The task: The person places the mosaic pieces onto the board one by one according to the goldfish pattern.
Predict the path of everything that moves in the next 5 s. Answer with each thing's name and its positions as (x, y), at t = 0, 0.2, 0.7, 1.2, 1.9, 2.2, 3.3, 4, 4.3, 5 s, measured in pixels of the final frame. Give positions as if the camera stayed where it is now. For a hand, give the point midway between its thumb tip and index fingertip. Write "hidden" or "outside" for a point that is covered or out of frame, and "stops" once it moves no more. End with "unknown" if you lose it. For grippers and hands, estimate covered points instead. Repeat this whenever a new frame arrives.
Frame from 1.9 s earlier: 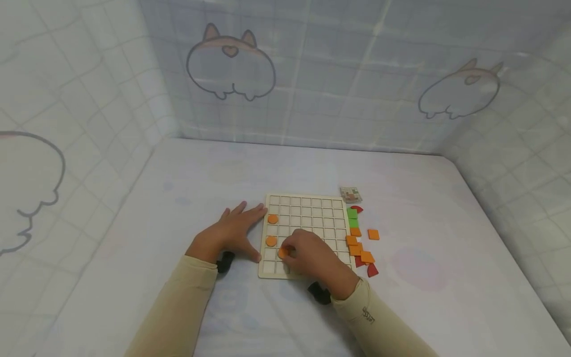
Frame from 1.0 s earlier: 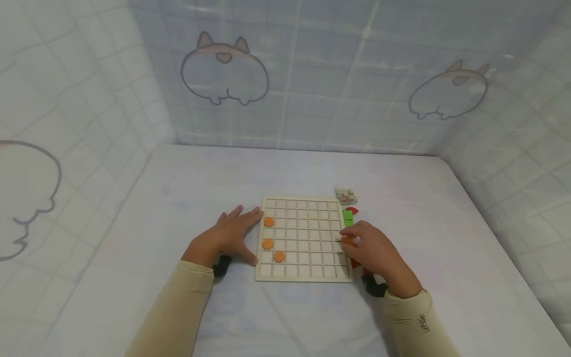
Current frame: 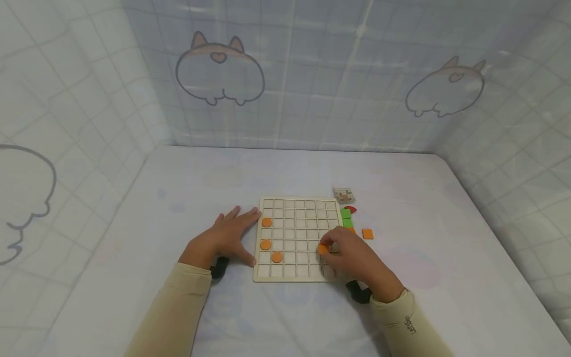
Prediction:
orange square piece: (323, 249) (310, 254) (304, 257) stops
orange square piece: (352, 250) (352, 250) (352, 250) (352, 250) (352, 250) (352, 250) (339, 254) (315, 256) stops
right hand: (316, 253) (303, 259) (295, 263) (294, 262) (312, 253) (343, 252) (329, 258) (306, 259) (343, 256) (345, 262)

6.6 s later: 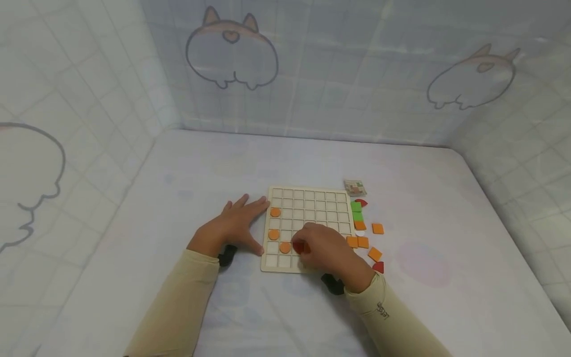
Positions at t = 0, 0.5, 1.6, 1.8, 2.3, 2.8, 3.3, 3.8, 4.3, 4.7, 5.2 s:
red quarter-circle piece: (378, 267) (378, 267) hidden hidden (377, 268) (378, 266) (375, 267) (360, 261) (336, 249) stops
right hand: (288, 256) (287, 253) (334, 250) (361, 259) (371, 274) (366, 275) (364, 274) (351, 268) (327, 258) (331, 253) (357, 242)

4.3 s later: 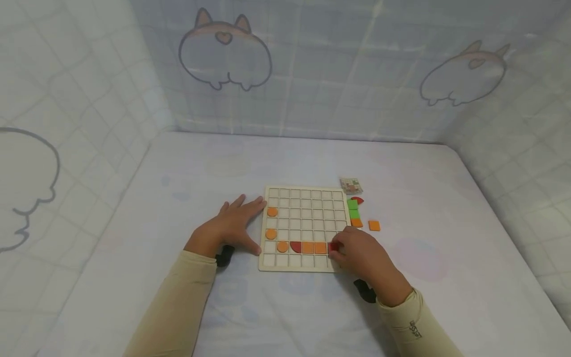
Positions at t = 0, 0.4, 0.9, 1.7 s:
right hand: (325, 256) (329, 251) (355, 239) (343, 243)

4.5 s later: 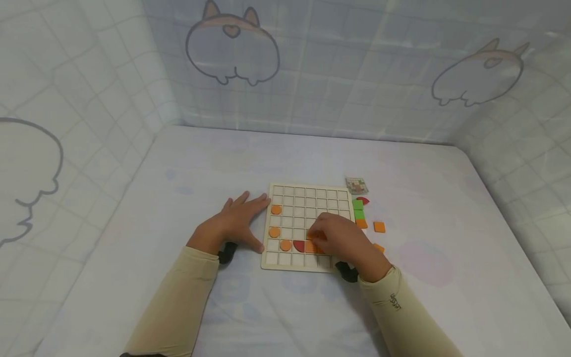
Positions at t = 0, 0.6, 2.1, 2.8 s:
orange square piece: (379, 249) hidden (333, 232) (312, 223)
right hand: (303, 240) (320, 231) (327, 236) (301, 228)

